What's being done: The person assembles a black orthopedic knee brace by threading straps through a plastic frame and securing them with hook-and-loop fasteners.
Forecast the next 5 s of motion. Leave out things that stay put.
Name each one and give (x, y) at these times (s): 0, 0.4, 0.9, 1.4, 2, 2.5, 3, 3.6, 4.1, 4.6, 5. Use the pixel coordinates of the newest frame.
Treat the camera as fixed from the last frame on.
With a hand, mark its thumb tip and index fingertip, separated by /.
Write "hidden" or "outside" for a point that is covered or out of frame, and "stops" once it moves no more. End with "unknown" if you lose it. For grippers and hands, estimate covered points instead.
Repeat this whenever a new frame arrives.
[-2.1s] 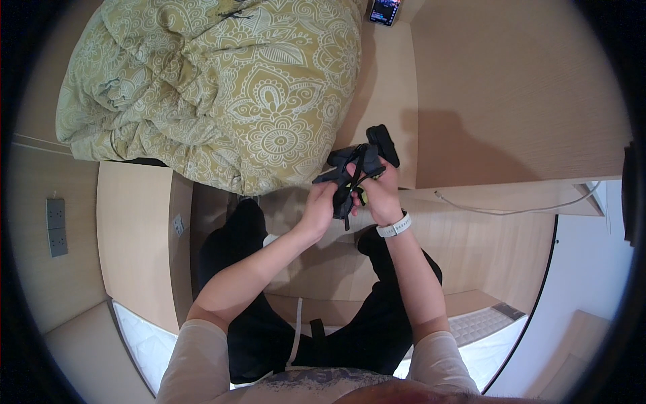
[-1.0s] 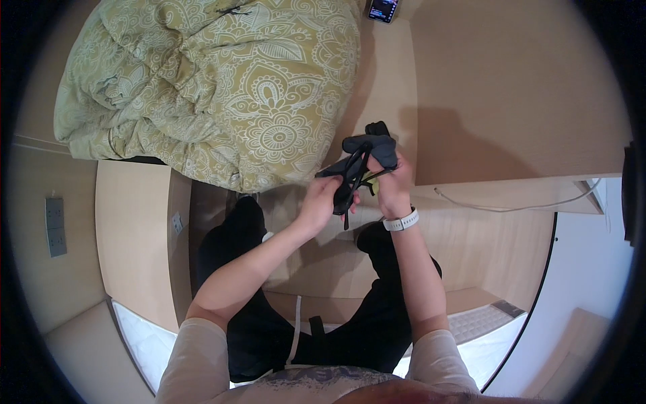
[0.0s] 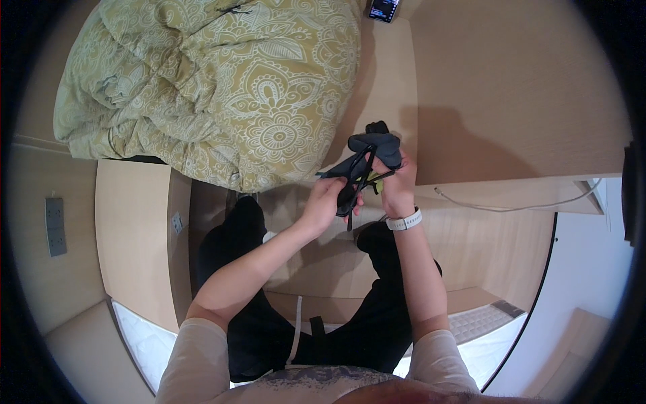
right hand: (370, 154)/(371, 144) (356, 159)/(360, 154) (364, 158)/(365, 150) (365, 159)/(367, 154) (361, 165)/(361, 159) (367, 155)/(369, 149) (361, 158)/(364, 149) (368, 156)/(370, 147) (358, 157)/(361, 151) stops

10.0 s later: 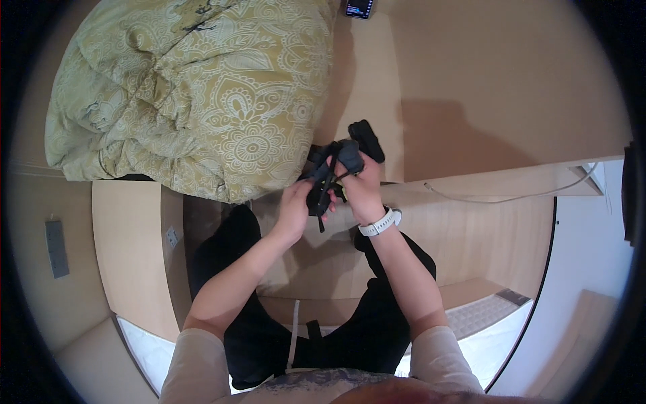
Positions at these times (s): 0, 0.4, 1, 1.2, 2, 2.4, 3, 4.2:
right hand: (333, 160)/(334, 160) (334, 162)/(337, 157) (341, 156)/(344, 148) (330, 169)/(332, 160) (335, 164)/(338, 157) (338, 157)/(342, 151) (341, 156)/(345, 145) (323, 167)/(329, 164)

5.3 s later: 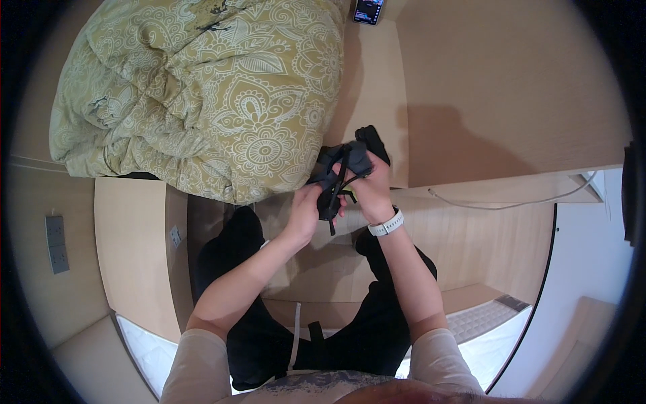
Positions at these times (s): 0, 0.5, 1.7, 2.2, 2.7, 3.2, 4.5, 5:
right hand: (336, 170)/(339, 160) (333, 168)/(339, 166) (342, 164)/(344, 157) (330, 169)/(334, 167) (339, 167)/(341, 162) (347, 161)/(350, 157) (345, 161)/(350, 160) (342, 164)/(346, 159)

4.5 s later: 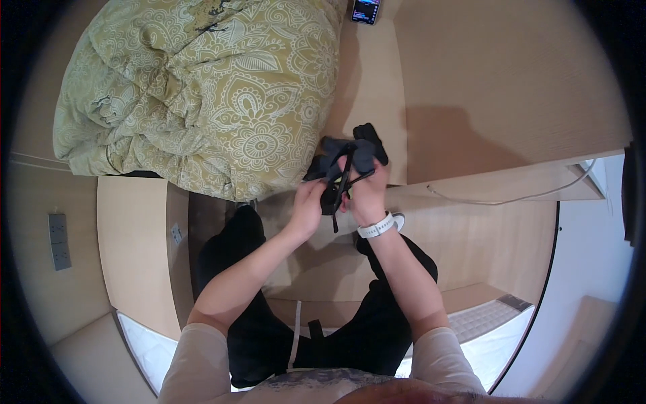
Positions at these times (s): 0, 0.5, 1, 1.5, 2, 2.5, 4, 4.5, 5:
dark gray cleaning cloth: (343, 155) (344, 154) (346, 153) (356, 150) (340, 158) (355, 151) (341, 159) (350, 153) (343, 159)

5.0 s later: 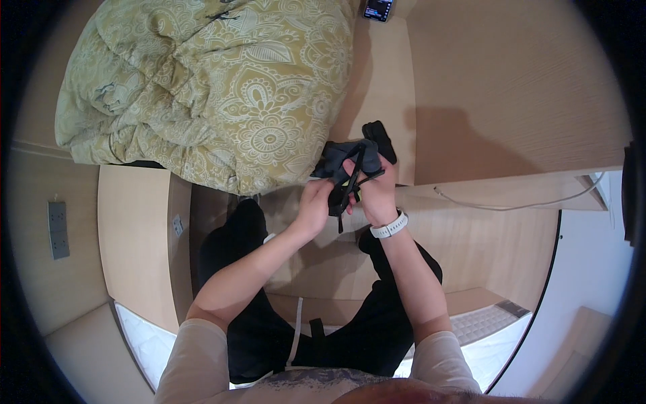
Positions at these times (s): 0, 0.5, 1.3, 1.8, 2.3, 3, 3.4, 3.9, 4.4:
dark gray cleaning cloth: (349, 157) (356, 153) (365, 150) (357, 151) (353, 152) (351, 153) (351, 154) (350, 155) (360, 152)
right hand: (349, 163)/(353, 157) (352, 164)/(357, 159) (363, 156)/(366, 152) (359, 159)/(360, 153) (355, 158)/(356, 157) (350, 163)/(356, 154) (350, 163)/(354, 155) (349, 159)/(353, 158) (362, 157)/(367, 145)

